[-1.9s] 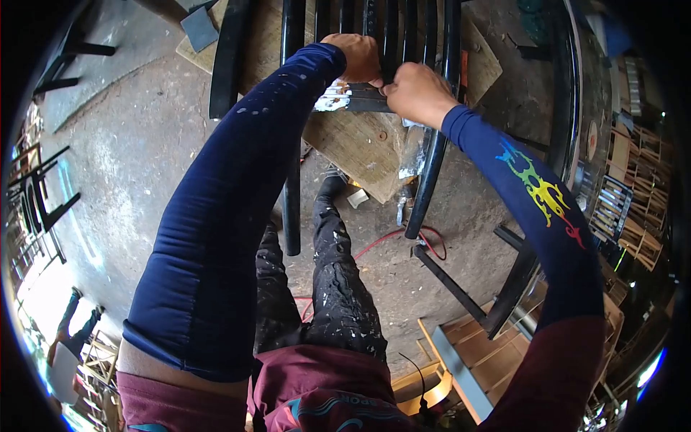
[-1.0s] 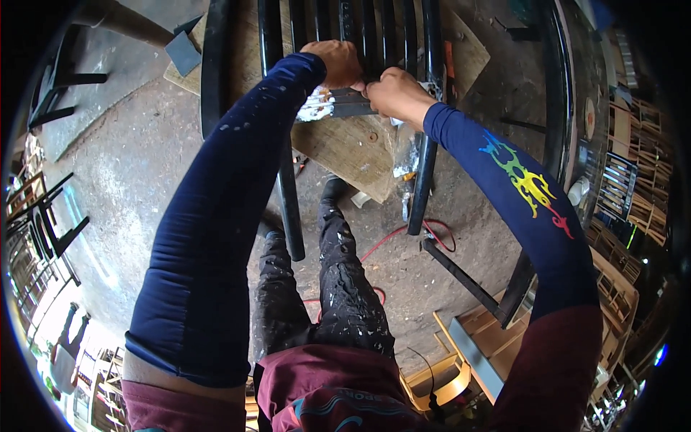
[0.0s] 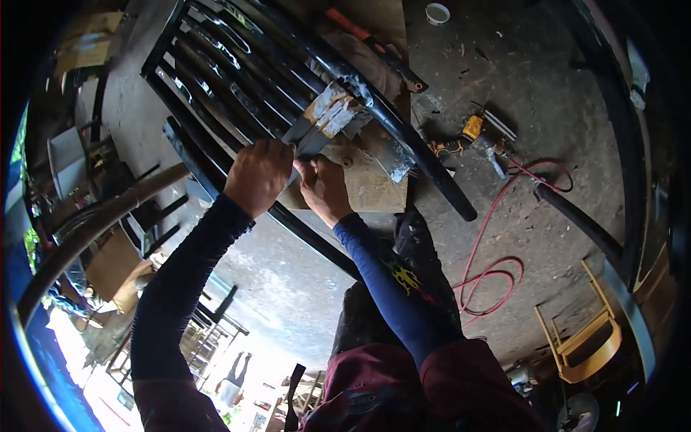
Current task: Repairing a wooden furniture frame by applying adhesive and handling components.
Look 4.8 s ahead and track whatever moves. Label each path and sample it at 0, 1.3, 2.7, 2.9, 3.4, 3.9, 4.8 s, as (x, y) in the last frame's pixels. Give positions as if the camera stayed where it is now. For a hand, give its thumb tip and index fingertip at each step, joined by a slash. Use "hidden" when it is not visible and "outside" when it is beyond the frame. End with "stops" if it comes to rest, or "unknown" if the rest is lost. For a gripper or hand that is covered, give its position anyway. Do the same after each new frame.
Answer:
dark rusty bolt: hidden (287, 142) (284, 136) (289, 132) (286, 138) (279, 137) (269, 134)
left hand: (282, 159)/(282, 151) (284, 144)/(278, 143) (278, 139)/(276, 133) (284, 138)/(278, 136) (288, 142)/(277, 136) (278, 132)/(272, 141) (270, 137)/(260, 142)
right hand: (298, 161)/(305, 171) (290, 144)/(303, 150) (287, 149)/(297, 153) (292, 149)/(300, 151) (284, 150)/(291, 149) (282, 151)/(286, 152) (282, 153)/(282, 152)

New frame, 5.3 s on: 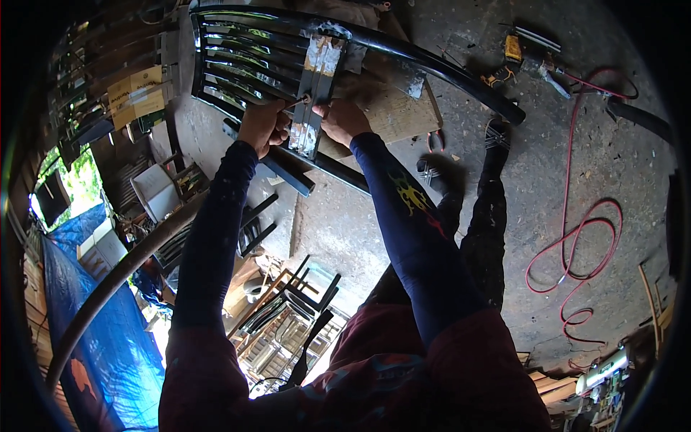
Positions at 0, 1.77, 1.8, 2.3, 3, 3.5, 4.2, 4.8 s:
dark rusty bolt: (297, 102) (318, 166) (319, 167) (338, 175) (313, 179) (337, 202) (399, 155) (393, 153)
left hand: (285, 108)/(286, 121) (327, 172)/(336, 161) (329, 172)/(338, 162) (357, 177)/(364, 166) (337, 177)/(337, 172) (347, 205)/(353, 199) (400, 158)/(398, 157) (390, 142)/(386, 138)
right hand: (315, 113)/(321, 116) (376, 99)/(374, 91) (377, 99)/(376, 92) (367, 159)/(372, 155) (337, 105)/(304, 89) (338, 104)/(303, 88) (461, 153)/(464, 153) (431, 122)/(429, 116)

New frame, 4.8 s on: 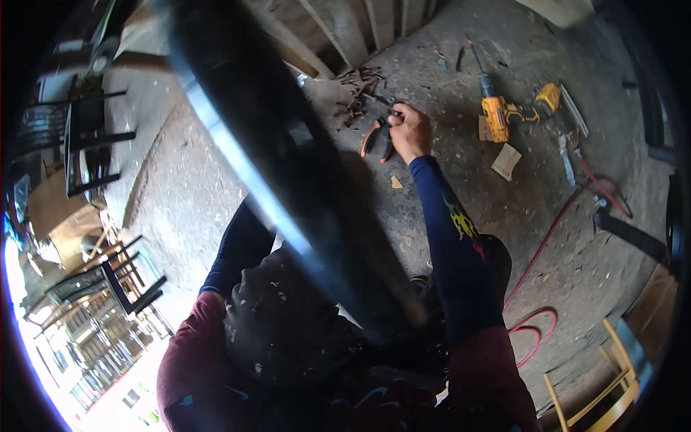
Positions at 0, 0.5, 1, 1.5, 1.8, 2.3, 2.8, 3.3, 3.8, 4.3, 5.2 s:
dark rusty bolt: (312, 126) (310, 118) (308, 117) (293, 114) stops
long metal bolt: hidden (381, 96) (389, 98) (382, 82) (362, 96) (350, 117) (353, 143) (402, 117) (393, 8) hidden hidden
left hand: (310, 118)/(306, 112) (317, 147)/(315, 126) (316, 136)/(315, 121) (301, 130)/(300, 117) (348, 120)/(350, 113) (341, 121)/(346, 115) (346, 140)/(355, 154) (350, 140)/(348, 118) (335, 152)/(328, 123) unknown
right hand: (392, 117)/(393, 110) (393, 105)/(395, 98) (391, 103)/(392, 96) (383, 99)/(380, 97) (362, 108)/(362, 105) (359, 118)/(360, 107) (352, 148)/(349, 136) (410, 109)/(407, 107) (494, 104)/(487, 94) unknown

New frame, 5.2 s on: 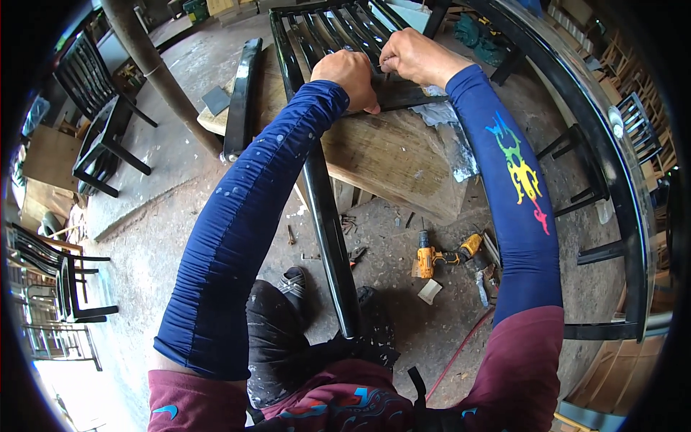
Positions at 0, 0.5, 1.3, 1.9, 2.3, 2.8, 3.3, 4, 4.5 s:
long metal bolt: (388, 71) (382, 64) (387, 66) (384, 67) (387, 68) (382, 70) (382, 71) (394, 64) (403, 59)
right hand: (387, 63)/(385, 61) (384, 62)/(395, 57) (391, 61)/(383, 55) (384, 59)/(393, 58) (393, 58)/(397, 57) (387, 60)/(384, 61) (391, 61)/(394, 57) (384, 59)/(389, 53) (407, 41)/(399, 41)

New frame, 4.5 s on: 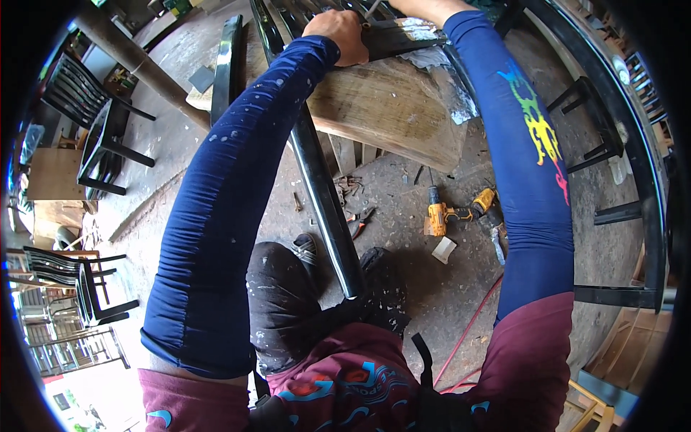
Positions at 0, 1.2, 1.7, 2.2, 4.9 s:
long metal bolt: (373, 9) hidden hidden (403, 227) (407, 173)
left hand: (351, 55)/(338, 37) (348, 52)/(334, 37) (319, 56)/(318, 31) (344, 61)/(332, 39) (347, 54)/(330, 34)
right hand: outside (351, 19)/(351, 14) (410, 149)/(393, 138) (406, 227)/(395, 224) (413, 166)/(430, 140)

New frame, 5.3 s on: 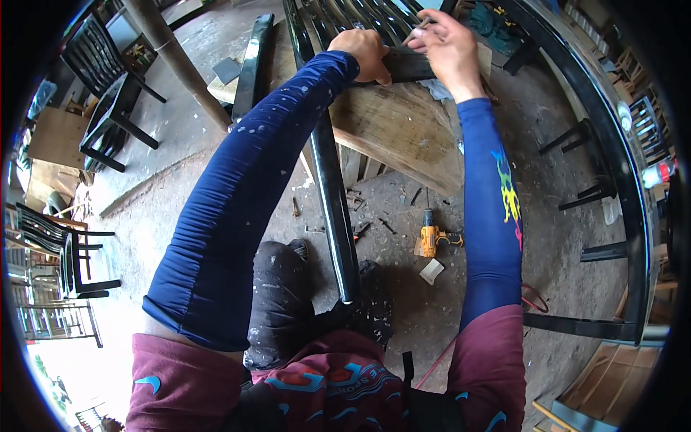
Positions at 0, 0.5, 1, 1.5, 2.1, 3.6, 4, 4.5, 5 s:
long metal bolt: (415, 33) (395, 45) (392, 45) (397, 46) (392, 46) hidden hidden hidden (391, 41)
left hand: (388, 82)/(383, 53) (388, 82)/(377, 62) (387, 79)/(380, 56) (387, 81)/(381, 54) (382, 80)/(379, 54) (383, 81)/(376, 51) (405, 81)/(387, 54) (387, 75)/(362, 55) (385, 82)/(379, 56)
right hand: (416, 30)/(415, 16) (399, 47)/(392, 31) (396, 29)/(408, 27) (395, 34)/(401, 35) (398, 38)/(407, 35) (388, 36)/(404, 36) (409, 19)/(432, 32) (330, 183)/(330, 185) (400, 41)/(392, 31)

